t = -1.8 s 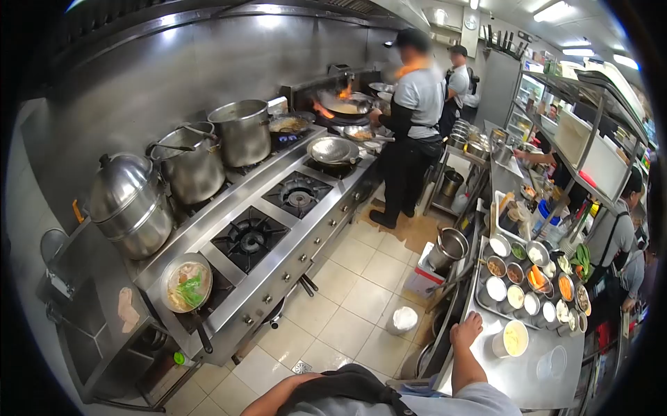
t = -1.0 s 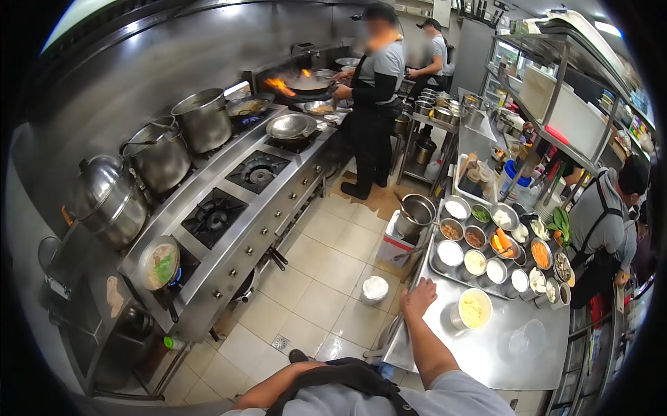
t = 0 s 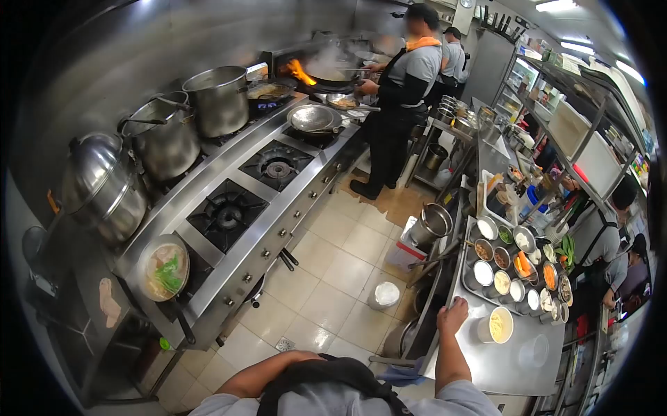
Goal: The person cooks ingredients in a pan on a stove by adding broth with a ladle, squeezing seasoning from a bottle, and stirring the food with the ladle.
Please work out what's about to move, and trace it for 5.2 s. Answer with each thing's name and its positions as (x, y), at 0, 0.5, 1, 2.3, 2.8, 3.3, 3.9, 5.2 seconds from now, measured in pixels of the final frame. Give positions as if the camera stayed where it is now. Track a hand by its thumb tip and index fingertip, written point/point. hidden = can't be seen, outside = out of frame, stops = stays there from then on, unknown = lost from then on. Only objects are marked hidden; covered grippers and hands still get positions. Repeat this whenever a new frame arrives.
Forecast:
left hand: (325, 364)/(327, 367) (312, 333)/(316, 337) (345, 295)/(343, 302) (331, 226)/(331, 234) (318, 212)/(320, 220) (323, 209)/(321, 212) (327, 213)/(326, 216) (326, 204)/(328, 208)
right hand: (446, 309)/(458, 298) (447, 307)/(459, 295) (448, 297)/(458, 292) (356, 168)/(358, 171) (308, 96)/(305, 102) (292, 85)/(285, 89) (290, 84)/(287, 85) (288, 88)/(286, 88)

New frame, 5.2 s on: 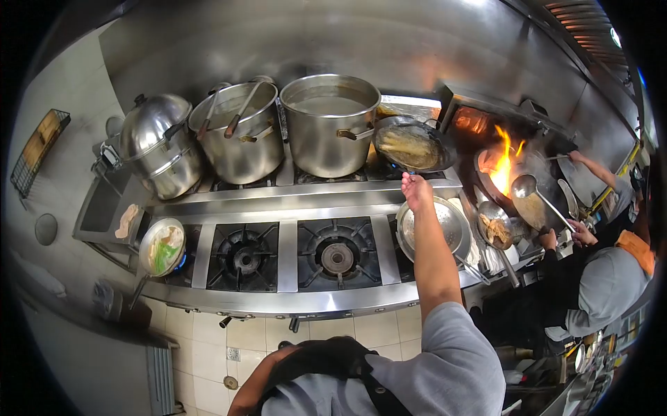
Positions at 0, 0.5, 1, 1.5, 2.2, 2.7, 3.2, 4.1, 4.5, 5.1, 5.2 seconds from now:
left hand: (306, 356)/(310, 357) (303, 356)/(307, 358) (292, 354)/(296, 356) (265, 363)/(270, 365) (263, 390)/(263, 390) (245, 402)/(247, 402) (223, 402)/(224, 401) (182, 391)/(187, 394) (175, 392)/(182, 396) stops
right hand: (412, 175)/(408, 173) (415, 174)/(412, 172) (411, 201)/(400, 201) (336, 342)/(332, 340) (319, 409)/(319, 408) outside outside outside outside stops

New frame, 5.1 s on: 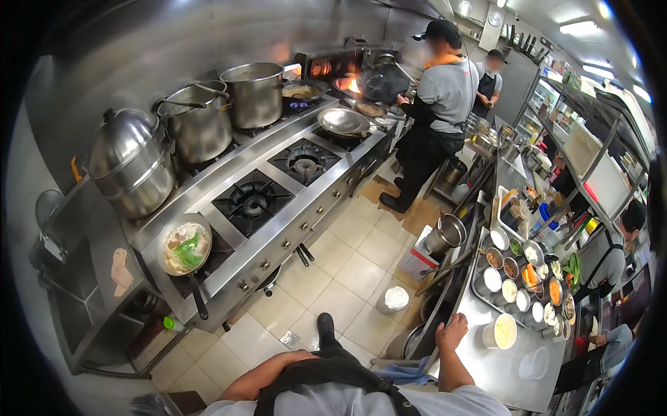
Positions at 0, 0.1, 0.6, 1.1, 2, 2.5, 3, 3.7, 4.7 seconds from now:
left hand: (318, 359)/(322, 363) (320, 359)/(323, 363) (322, 359)/(326, 362) (320, 360)/(324, 363) (325, 357)/(327, 360) (321, 359)/(321, 362) (314, 362)/(314, 366) (338, 364)/(335, 369) (382, 385)/(378, 386)
right hand: (444, 325)/(455, 314) (444, 325)/(455, 315) (444, 325)/(455, 315) (444, 325)/(454, 315) (443, 327)/(453, 316) (442, 326)/(452, 315) (447, 324)/(458, 314) (447, 325)/(457, 316) (427, 338)/(431, 333)

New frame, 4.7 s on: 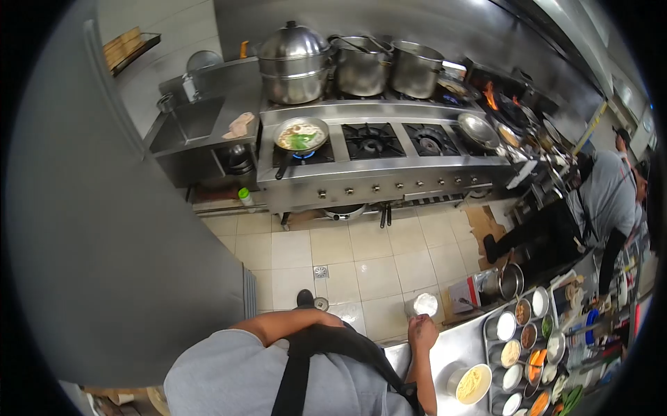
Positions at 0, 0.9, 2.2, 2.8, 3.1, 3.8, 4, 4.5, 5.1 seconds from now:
long steel ladle with brown handle: (352, 44) (352, 44) (352, 44) (345, 39) (335, 25) (296, 101) stops
left hand: (345, 333)/(341, 335) (333, 312)/(330, 315) (310, 209)/(311, 215) (314, 219)/(316, 221) (312, 214)/(316, 218) (293, 194)/(297, 203) (275, 173)/(282, 180) (276, 178)/(273, 177) (279, 176)/(275, 173)
right hand: (414, 319)/(420, 320) (415, 319)/(420, 319) (365, 55)/(373, 52) (353, 45)/(354, 48) (350, 44)/(347, 49) (310, 113)/(308, 118) (306, 111)/(305, 118) (305, 107)/(306, 111) (304, 106)/(304, 112)

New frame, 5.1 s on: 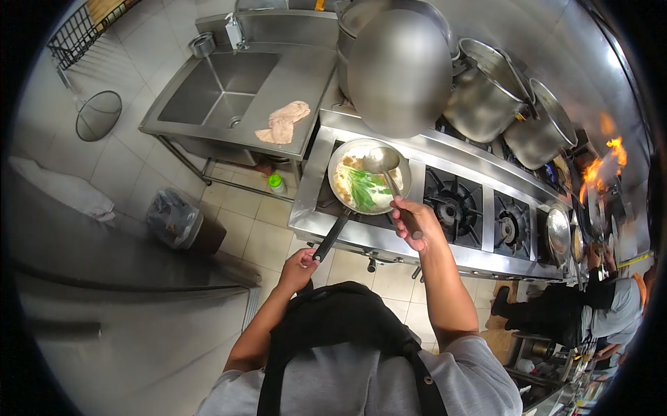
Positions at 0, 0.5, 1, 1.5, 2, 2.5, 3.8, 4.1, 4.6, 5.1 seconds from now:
long steel ladle with brown handle: (395, 190) (383, 189) (369, 197) (372, 218) (411, 228) (408, 236) (412, 231) (413, 224) (419, 202) (402, 186)
left hand: (318, 263)/(315, 253) (297, 262)/(297, 257) (272, 313)/(272, 315) (271, 309)/(273, 311) (276, 308)/(276, 310) stops
right hand: (399, 198)/(394, 205) (389, 200)/(385, 205) (381, 214)/(382, 222) (396, 257)/(389, 252) (426, 272)/(414, 263) (426, 275)/(407, 265) (425, 261)/(405, 253) (426, 249)/(408, 244) (440, 214)/(422, 217) (422, 193)/(405, 199)

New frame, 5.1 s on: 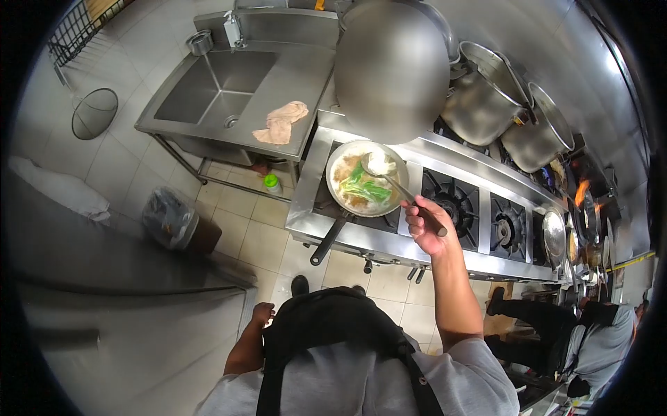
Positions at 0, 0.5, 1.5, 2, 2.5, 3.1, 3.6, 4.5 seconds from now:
long steel ladle with brown handle: (403, 191) (378, 189) (174, 190) (137, 192) (179, 192) (399, 214) (395, 228) (383, 223)
left hand: (274, 307)/(275, 310) (272, 310)/(273, 312) (258, 333)/(261, 333) (258, 339)/(262, 339) (262, 332)/(263, 333) (270, 293)/(271, 295) (272, 299)/(274, 302) (272, 305)/(273, 308)
right hand: (422, 197)/(405, 203) (393, 200)/(383, 205) (190, 215)/(194, 211) (163, 222)/(166, 212) (209, 211)/(198, 210) (400, 273)/(397, 259) (393, 274)/(395, 267) (400, 267)/(395, 262)

